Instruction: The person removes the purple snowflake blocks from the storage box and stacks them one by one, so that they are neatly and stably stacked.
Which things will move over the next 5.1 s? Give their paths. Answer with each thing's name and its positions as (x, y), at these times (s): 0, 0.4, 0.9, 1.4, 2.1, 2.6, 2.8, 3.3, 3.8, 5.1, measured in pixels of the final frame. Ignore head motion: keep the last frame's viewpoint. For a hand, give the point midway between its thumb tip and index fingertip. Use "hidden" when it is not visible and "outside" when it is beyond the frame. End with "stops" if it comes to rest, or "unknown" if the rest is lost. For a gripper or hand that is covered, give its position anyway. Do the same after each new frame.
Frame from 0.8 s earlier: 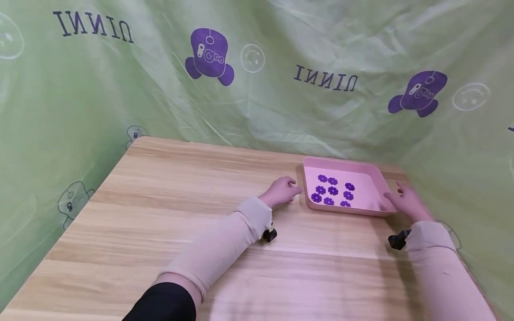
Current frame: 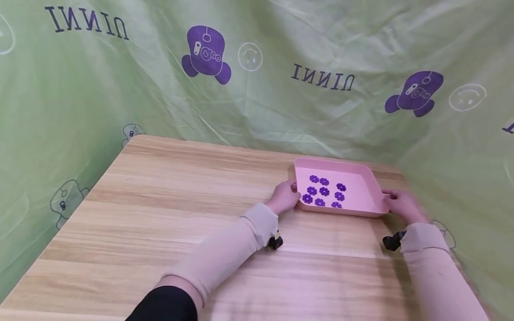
pink plastic tray: (341, 187) (312, 188) (283, 195) (266, 204) (259, 209) stops
purple snowflake block: (308, 199) (279, 201) (249, 208) (232, 218) (224, 224) (224, 224) (224, 224) (226, 223) (226, 223) (218, 198)
purple snowflake block: (312, 191) (284, 193) (257, 199) (241, 207) (232, 213) stops
purple snowflake block: (314, 179) (288, 180) (262, 186) (247, 193) (240, 198) stops
purple snowflake block: (320, 202) (291, 205) (262, 212) (246, 224) (238, 229) stops
left hand: (301, 189) (268, 189) (236, 198) (217, 207) (207, 213) (220, 209) (225, 217) (224, 222) (226, 221) (213, 197)
right hand: (386, 196) (356, 194) (326, 200) (308, 212) (300, 219) (299, 218) unknown

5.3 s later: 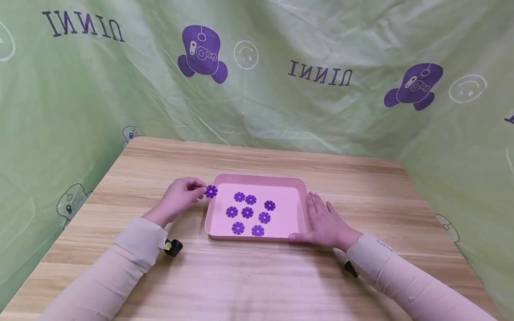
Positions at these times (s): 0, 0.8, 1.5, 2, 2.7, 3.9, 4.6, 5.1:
purple snowflake block: (211, 191) (185, 192) (180, 200) stops
left hand: (205, 189) (177, 192) (174, 200) (173, 201) (174, 197) (232, 202) (231, 213) (233, 210)

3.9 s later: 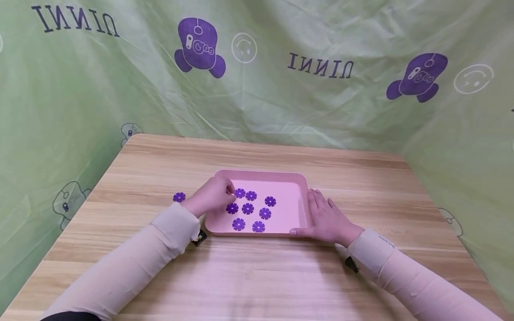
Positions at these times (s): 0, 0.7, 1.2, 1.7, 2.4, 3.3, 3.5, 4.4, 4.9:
purple snowflake block: (232, 208) (234, 207) (234, 208) (234, 202) (209, 182) (178, 190) (178, 194) stops
left hand: (232, 198) (231, 210) (233, 207) (229, 200) (203, 181) (169, 189) (170, 192) stops

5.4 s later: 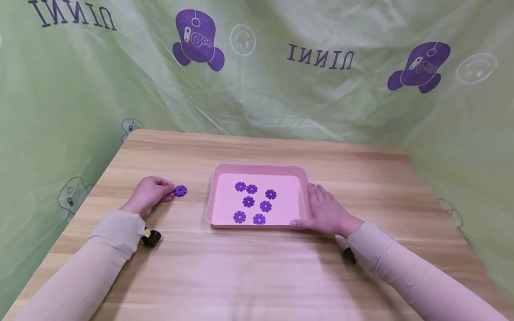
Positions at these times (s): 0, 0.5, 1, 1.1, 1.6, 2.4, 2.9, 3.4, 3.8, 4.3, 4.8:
left hand: (172, 189) (174, 188) (177, 187) (181, 188) (184, 191) (181, 187) (183, 179) (219, 173) (238, 179) (241, 186) (240, 185)

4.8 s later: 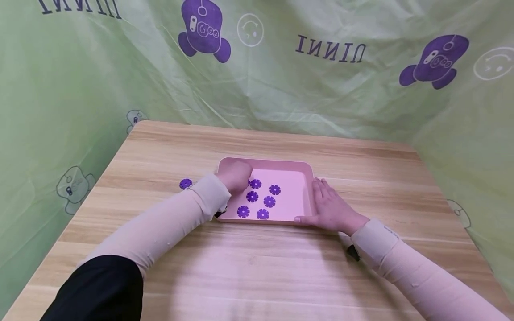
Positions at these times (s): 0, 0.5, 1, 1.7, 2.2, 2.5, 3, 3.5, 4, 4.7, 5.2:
purple snowflake block: (245, 182) (246, 182) (238, 171) (209, 162) (188, 172) (185, 174) (183, 182) stops
left hand: (244, 180) (243, 180) (234, 169) (203, 162) (181, 172) (178, 174) (176, 183) (176, 183) (176, 183) (176, 182) (177, 179)

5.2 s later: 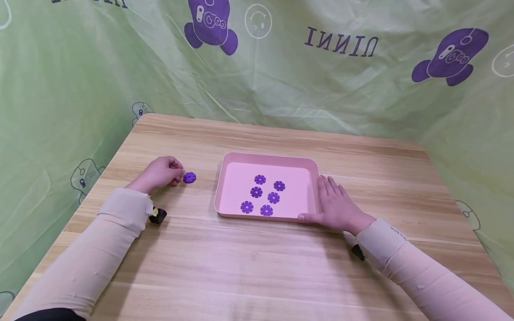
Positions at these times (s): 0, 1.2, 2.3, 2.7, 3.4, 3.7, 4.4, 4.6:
purple snowflake block: (247, 207) (247, 207) (246, 206) (245, 192) (226, 172) (215, 168) (193, 167) (189, 169)
left hand: (182, 172) (247, 191) (245, 205) (241, 192) (221, 170) (209, 166) (185, 167) (180, 169)

